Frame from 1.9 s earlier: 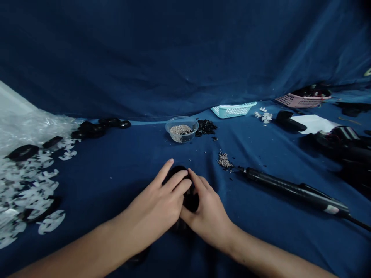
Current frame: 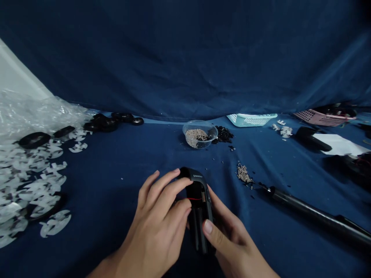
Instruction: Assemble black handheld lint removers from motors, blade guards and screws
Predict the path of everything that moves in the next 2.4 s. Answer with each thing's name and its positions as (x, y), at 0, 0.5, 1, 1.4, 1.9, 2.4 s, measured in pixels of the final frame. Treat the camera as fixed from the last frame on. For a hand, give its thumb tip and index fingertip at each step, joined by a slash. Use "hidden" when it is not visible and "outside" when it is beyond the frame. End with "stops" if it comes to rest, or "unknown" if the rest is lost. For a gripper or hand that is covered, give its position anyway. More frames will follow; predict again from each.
black lint remover housing with red wire: (197, 210) (197, 212) (193, 216) (190, 220) (190, 217) (195, 215)
left hand: (184, 206)/(195, 208) (187, 210)/(201, 211) (173, 206)/(189, 213) (176, 209)/(167, 226) (177, 206)/(182, 217) (177, 218)/(190, 208)
right hand: (207, 223)/(203, 186) (207, 227)/(202, 190) (205, 234)/(197, 189) (204, 239)/(194, 194) (204, 220)/(194, 193) (207, 212)/(193, 191)

